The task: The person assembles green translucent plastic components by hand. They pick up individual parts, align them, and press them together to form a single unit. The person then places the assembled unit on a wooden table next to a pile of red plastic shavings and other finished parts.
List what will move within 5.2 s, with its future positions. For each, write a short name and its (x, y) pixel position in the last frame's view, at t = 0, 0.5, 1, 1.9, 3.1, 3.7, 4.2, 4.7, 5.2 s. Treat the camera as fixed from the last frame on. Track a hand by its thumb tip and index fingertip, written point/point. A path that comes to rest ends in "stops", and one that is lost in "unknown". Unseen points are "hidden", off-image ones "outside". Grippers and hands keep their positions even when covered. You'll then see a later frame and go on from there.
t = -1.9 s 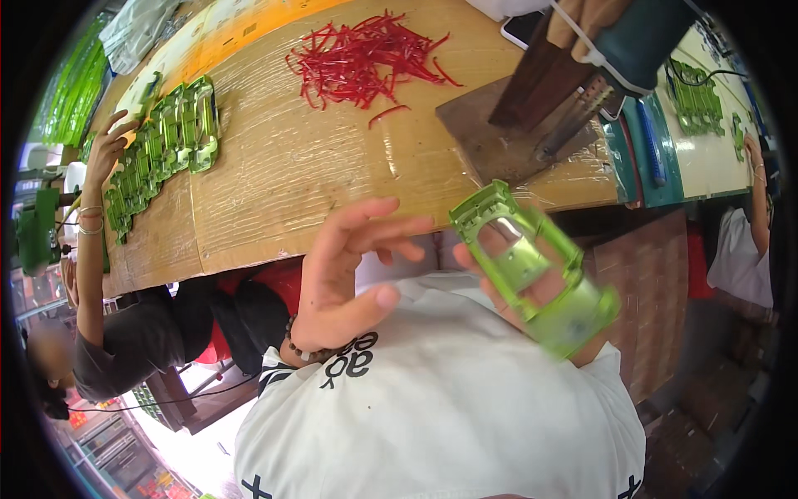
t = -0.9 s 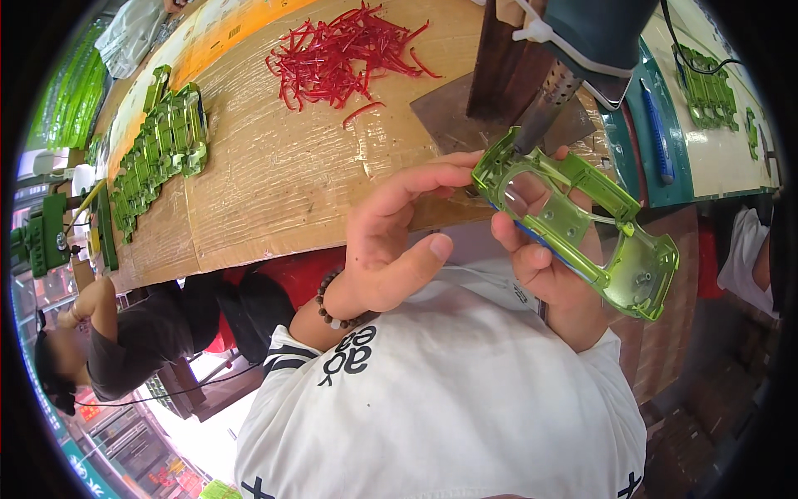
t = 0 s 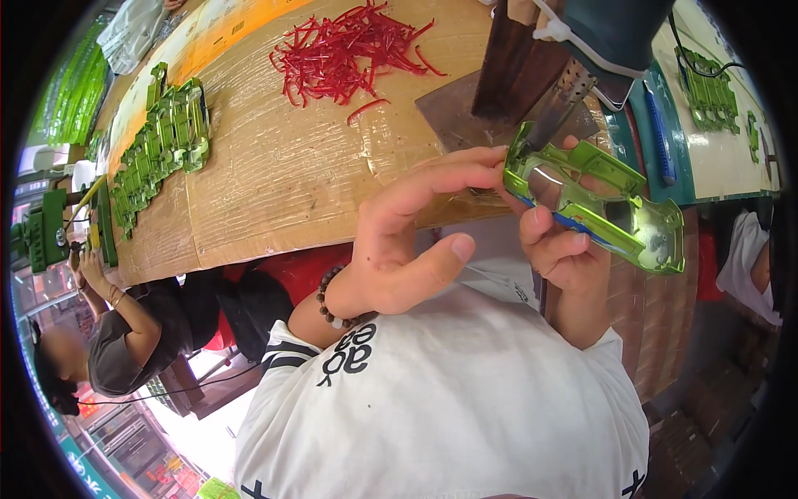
green toy car shell: (594, 203) (586, 217) (590, 216) (601, 216) (696, 80) hidden hidden hidden hidden
green toy car shell: (157, 84) (157, 84) (157, 84) (157, 84) (157, 84) (149, 66) (246, 232) (316, 252) (332, 239)
thin red plastic strip: (365, 107) (365, 107) (365, 107) (365, 107) (365, 107) (365, 107) (345, 142) (312, 205) (329, 193)
left hand: (464, 241)/(491, 173) (485, 226)/(492, 146) (503, 221)/(504, 133) (502, 217)/(508, 138) (183, 117)/(163, 113) (159, 74)/(150, 77) (255, 274)/(232, 235) (331, 311)/(313, 257) (348, 298)/(327, 235)
right hand: (568, 149)/(519, 142) (582, 142)/(541, 149) (595, 132)/(567, 156) (604, 149)/(546, 139) (703, 81)/(714, 78) (419, 259)/(411, 244) (385, 134)/(371, 126) (354, 212)/(317, 213) (374, 214)/(331, 206)

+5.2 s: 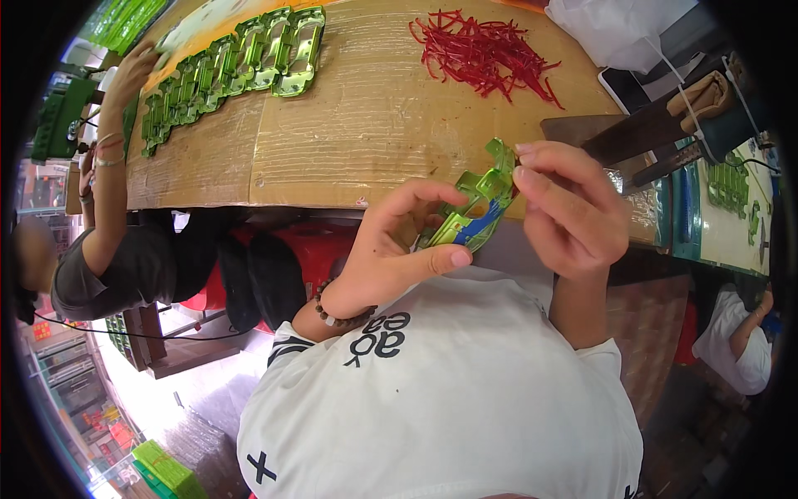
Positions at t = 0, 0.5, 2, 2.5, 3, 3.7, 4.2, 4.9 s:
green toy car shell: (474, 203) (475, 202) (646, 239) (657, 241) (652, 233) (655, 244) (688, 223) (718, 184)
left hand: (469, 265)/(463, 200) (470, 269)/(457, 195) (582, 245)/(595, 178) (590, 258)/(610, 187) (582, 246)/(602, 178) (586, 249)/(610, 181) (522, 195)/(524, 130) (331, 68)/(304, 65)
right hand: (522, 194)/(522, 170) (483, 227)/(523, 174) (646, 204)/(605, 186) (650, 210)/(610, 191) (651, 204)/(623, 182) (659, 201)/(626, 182) (704, 216)/(692, 179) (721, 198)/(722, 202)

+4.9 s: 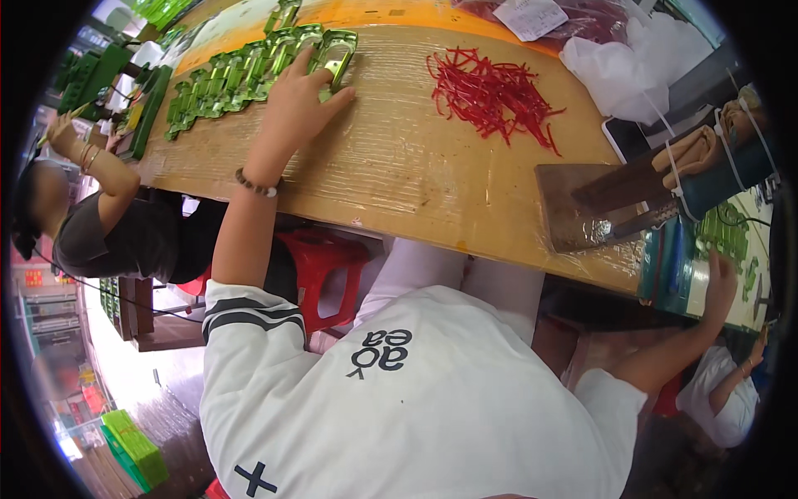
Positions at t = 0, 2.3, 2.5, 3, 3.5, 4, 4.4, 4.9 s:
green toy car shell: (332, 62) (450, 221) (451, 221) (453, 227) (451, 226) (446, 223) (441, 229) (432, 229)
thin red plastic strip: hidden (492, 185) (492, 190) (493, 208) (492, 216) (488, 196) (493, 222) (479, 229)
left hand: (350, 89)/(327, 81) (431, 275)/(420, 260) (430, 279)/(420, 268) (430, 289)/(423, 276) (428, 285)/(424, 274) (430, 280)/(425, 269) (422, 289)/(418, 266) (414, 290)/(413, 269)
right hand: (714, 254)/(715, 258) (504, 208)/(513, 164) (499, 206)/(508, 176) (466, 248)/(501, 197) (446, 261)/(500, 198) (461, 243)/(499, 196) (485, 260)/(517, 196) (458, 264)/(481, 211)

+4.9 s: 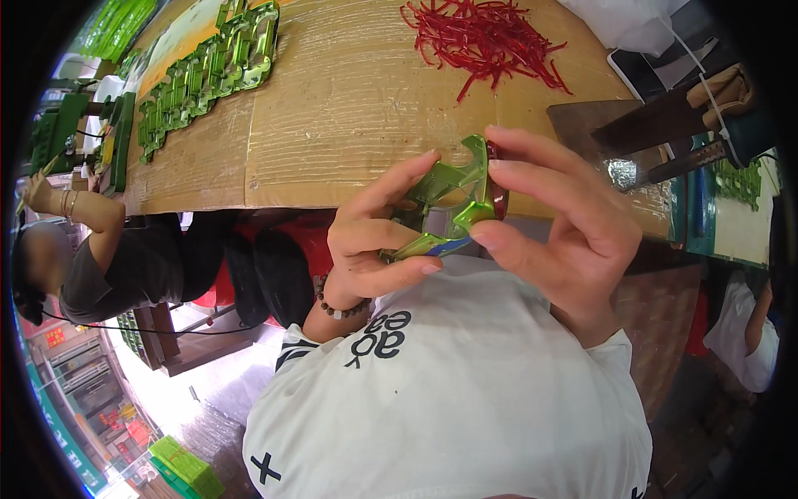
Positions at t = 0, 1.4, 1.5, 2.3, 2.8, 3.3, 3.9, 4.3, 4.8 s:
green toy car shell: (446, 203) (460, 201) (476, 238) (633, 242) (655, 243) (660, 248) (637, 248) (650, 251) (655, 249)
left hand: (434, 270)/(429, 245) (452, 272)/(446, 256) (450, 307)/(451, 280) (577, 236)/(581, 149) (581, 248)/(592, 149) (586, 264)/(606, 161) (590, 238)/(593, 143) (604, 246)/(614, 145) (602, 252)/(609, 149)
right hand: (482, 236)/(501, 168) (453, 239)/(511, 173) (483, 254)/(529, 189) (639, 198)/(588, 172) (653, 199)/(598, 174) (651, 197)/(605, 177) (655, 204)/(621, 163) (666, 209)/(646, 174) (669, 208)/(648, 174)

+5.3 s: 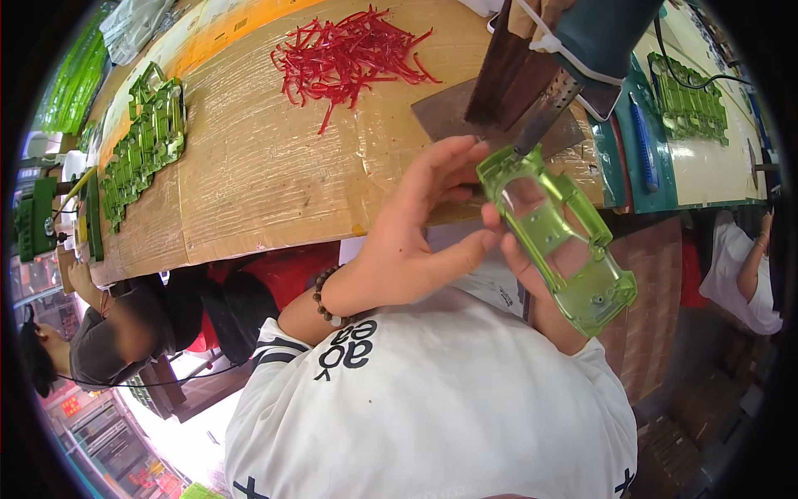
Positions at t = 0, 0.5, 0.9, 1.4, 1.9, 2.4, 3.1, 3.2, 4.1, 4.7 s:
green toy car shell: (556, 240) (503, 268) (537, 264) (556, 234) (566, 239) (581, 236) (666, 110) (651, 103) (674, 82) hidden
bunch of green toy car shells: (125, 177) (125, 177) (125, 177) (125, 177) (125, 177) (125, 177) (125, 177) (125, 177) (125, 177) (136, 164)
left hand: (485, 248)/(469, 142) (451, 270)/(450, 209) (459, 258)/(451, 177) (490, 237)/(487, 152) (496, 247)/(497, 148) (505, 246)/(513, 149) (339, 184)/(326, 132) (336, 184)/(321, 136) (284, 192)/(266, 157) (134, 144)/(122, 145)
right hand: (571, 181)/(517, 164) (536, 196)/(485, 178) (547, 189)/(493, 195) (568, 153)/(509, 156) (581, 152)/(523, 150) (586, 158)/(533, 154) (671, 81)/(670, 79) (655, 74)/(655, 72) (681, 73)/(685, 64) (523, 368)/(509, 323)

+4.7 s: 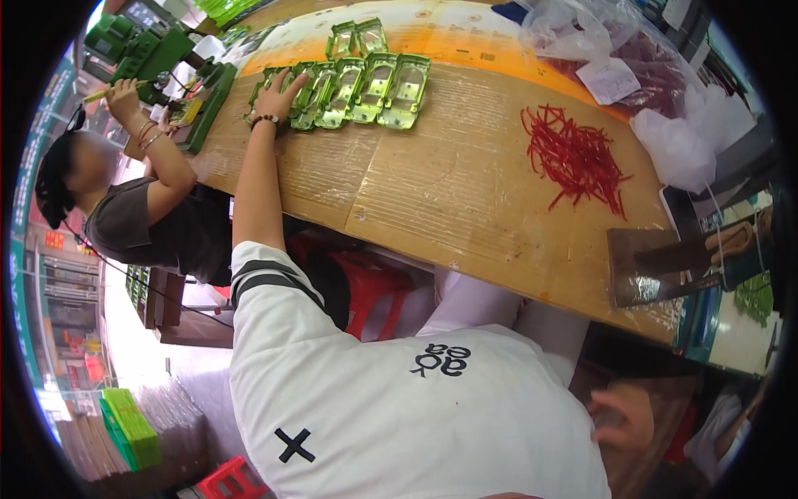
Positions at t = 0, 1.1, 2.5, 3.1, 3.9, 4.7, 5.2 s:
green toy car shell: (405, 91) (511, 118) (533, 283) (537, 289) (634, 333) (648, 338) (658, 343)
green toy car shell: (373, 87) (466, 89) (455, 115) stops
bunch of green toy car shells: (289, 96) (341, 104) stops
thin red plastic strip: hidden (541, 237) (596, 279) hidden hidden hidden hidden
left hand: (304, 78)/(284, 69) (509, 140)/(497, 122) (509, 328)/(511, 312) (515, 336)/(520, 316) (594, 316)/(607, 263) unknown
right hand: (587, 437)/(594, 401) (559, 249)/(558, 238) (571, 300)/(605, 281) (545, 307)/(590, 289) (654, 313)/(636, 291) (669, 302)/(642, 283) (674, 315)/(648, 293)

